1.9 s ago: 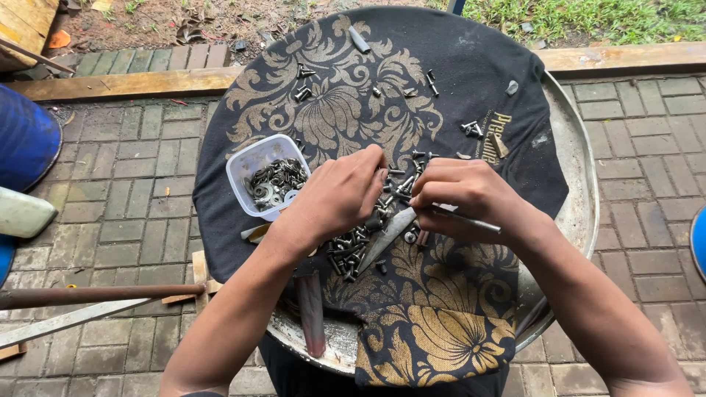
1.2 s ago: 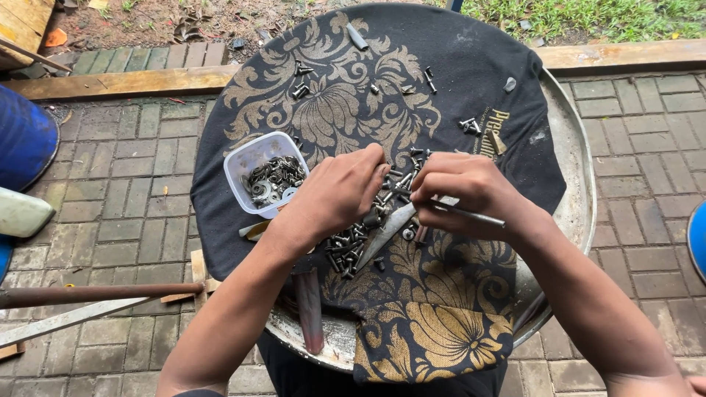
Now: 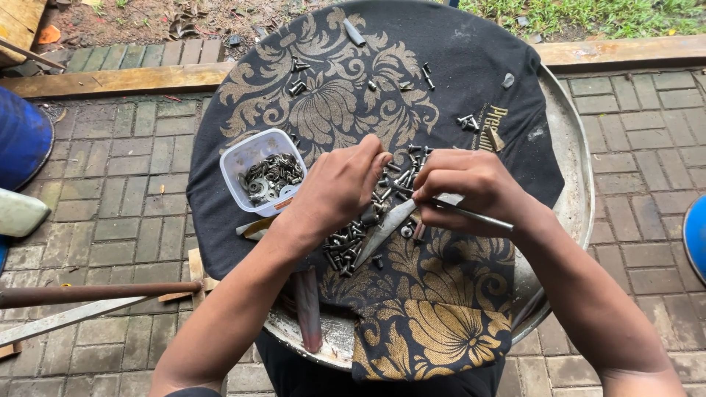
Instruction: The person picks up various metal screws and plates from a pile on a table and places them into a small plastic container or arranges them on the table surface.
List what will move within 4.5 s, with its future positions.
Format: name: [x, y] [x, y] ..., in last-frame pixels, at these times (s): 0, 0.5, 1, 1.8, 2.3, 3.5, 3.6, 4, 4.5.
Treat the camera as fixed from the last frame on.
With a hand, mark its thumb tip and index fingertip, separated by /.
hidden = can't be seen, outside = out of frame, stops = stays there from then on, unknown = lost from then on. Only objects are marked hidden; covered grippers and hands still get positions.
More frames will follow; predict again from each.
thin metal pick tool: [450, 206] [454, 194] [462, 181] [461, 202] [456, 201] [450, 200] [456, 192] [431, 222] [470, 205]
left hand: [384, 157]/[379, 167] [384, 158]/[377, 171] [384, 166]/[391, 161] [378, 164]/[388, 162] [377, 164]/[384, 168] [378, 166]/[386, 163] [377, 165]/[386, 163] [379, 181]/[383, 180] [384, 223]/[392, 220]
right hand: [408, 204]/[424, 205] [415, 186]/[424, 187] [427, 170]/[432, 173] [422, 195]/[437, 201] [418, 196]/[436, 199] [417, 200]/[436, 204] [424, 187]/[432, 192] [403, 242]/[404, 240] [438, 217]/[437, 210]

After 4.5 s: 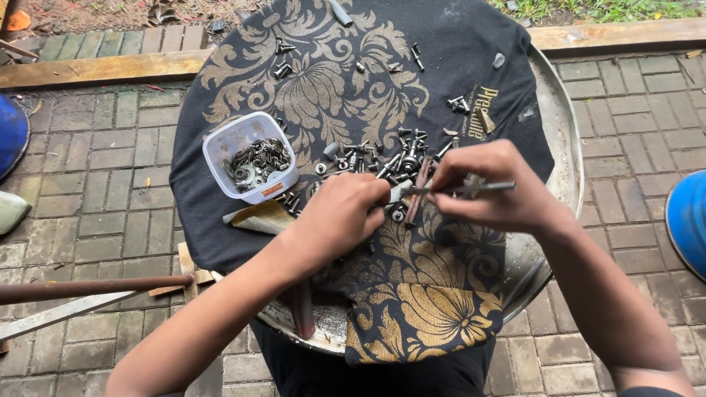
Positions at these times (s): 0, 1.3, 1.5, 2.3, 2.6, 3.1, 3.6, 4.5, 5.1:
thin metal pick tool: [461, 189] [444, 219] [449, 217] [449, 219] [450, 214] [451, 178] [432, 189] [431, 207] [432, 204]
right hand: [429, 201]/[428, 194] [416, 215]/[423, 217] [417, 216]/[423, 218] [421, 217]/[426, 219] [420, 213]/[425, 214] [423, 190]/[424, 191] [404, 187]/[406, 192] [405, 208]/[411, 212] [409, 208]/[413, 210]

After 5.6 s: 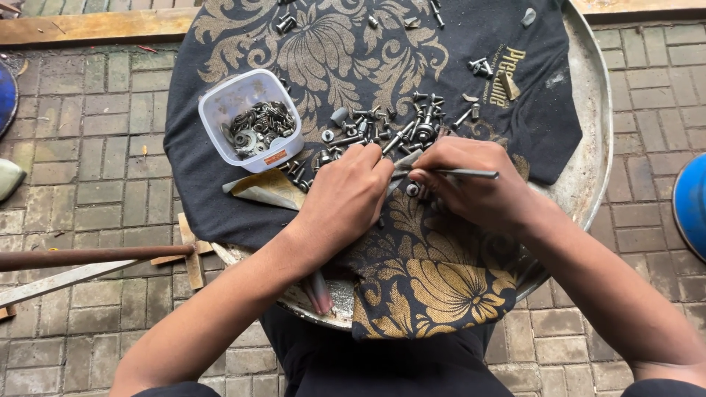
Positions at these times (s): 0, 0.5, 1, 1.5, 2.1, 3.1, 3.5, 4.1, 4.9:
thin metal pick tool: [446, 172] [442, 187] [447, 181] [456, 169] [453, 189] [457, 200] [455, 196] stops
right hand: [415, 172]/[416, 175] [414, 190]/[419, 191] [416, 184]/[423, 187] [423, 171]/[425, 172] [415, 182]/[428, 182] [414, 191]/[433, 192] [413, 189]/[430, 187] [412, 189]/[430, 189] [408, 183]/[427, 185]

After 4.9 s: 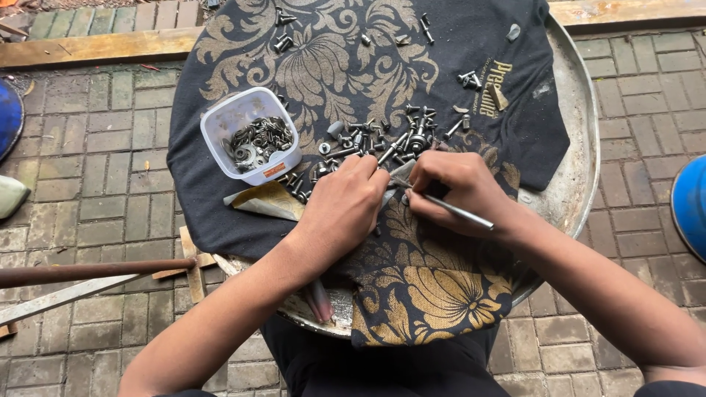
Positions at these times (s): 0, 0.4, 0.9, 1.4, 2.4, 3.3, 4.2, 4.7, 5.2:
thin metal pick tool: [442, 204] [442, 206] [442, 203] [445, 206] [442, 199] [425, 142] [416, 152] [418, 153] [423, 151]
right hand: [402, 192]/[421, 194] [402, 196]/[421, 198] [403, 191]/[420, 193] [400, 198]/[419, 198] [402, 195]/[419, 196] [397, 149]/[409, 157] [394, 162]/[406, 168] stops

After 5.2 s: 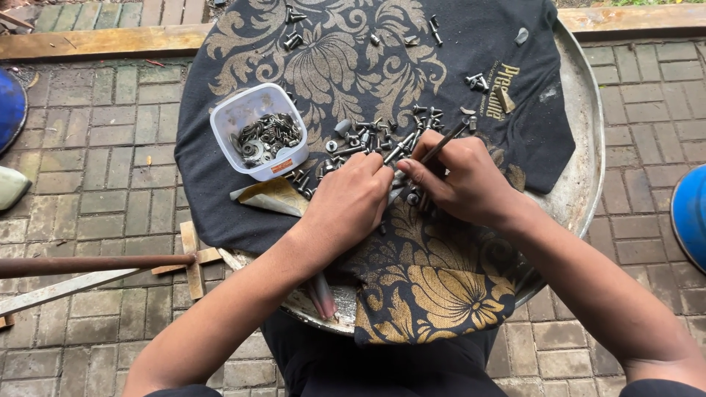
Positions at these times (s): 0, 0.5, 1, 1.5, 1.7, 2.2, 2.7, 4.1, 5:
thin metal pick tool: [431, 152] [439, 161] [446, 162] [438, 169] [436, 176] [436, 175] [437, 174] [444, 163] [441, 169]
right hand: [407, 163]/[416, 168] [410, 166]/[414, 167] [417, 162]/[412, 162] [415, 175]/[413, 172] [414, 183]/[415, 182] [414, 182]/[415, 181] [414, 183]/[417, 186] [411, 158]/[413, 175] [412, 166]/[419, 174]

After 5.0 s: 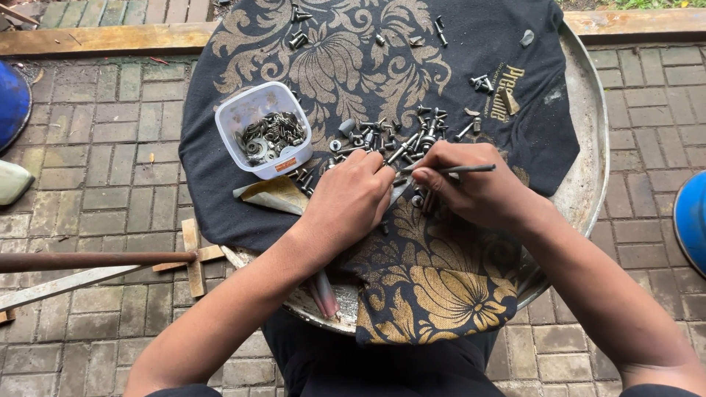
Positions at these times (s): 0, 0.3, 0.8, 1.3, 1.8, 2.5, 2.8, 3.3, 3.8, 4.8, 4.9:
thin metal pick tool: [445, 170] [439, 178] [440, 192] [438, 183] [436, 184] [441, 175] [442, 174] [438, 179] [436, 183] [439, 181] [440, 176]
right hand: [416, 167]/[422, 175] [414, 176]/[428, 186] [410, 191]/[425, 197] [409, 182]/[422, 190] [411, 186]/[426, 193] [415, 176]/[423, 183] [415, 172]/[420, 180] [411, 180]/[420, 185] [408, 185]/[419, 193] [410, 180]/[420, 188] [411, 177]/[420, 184]

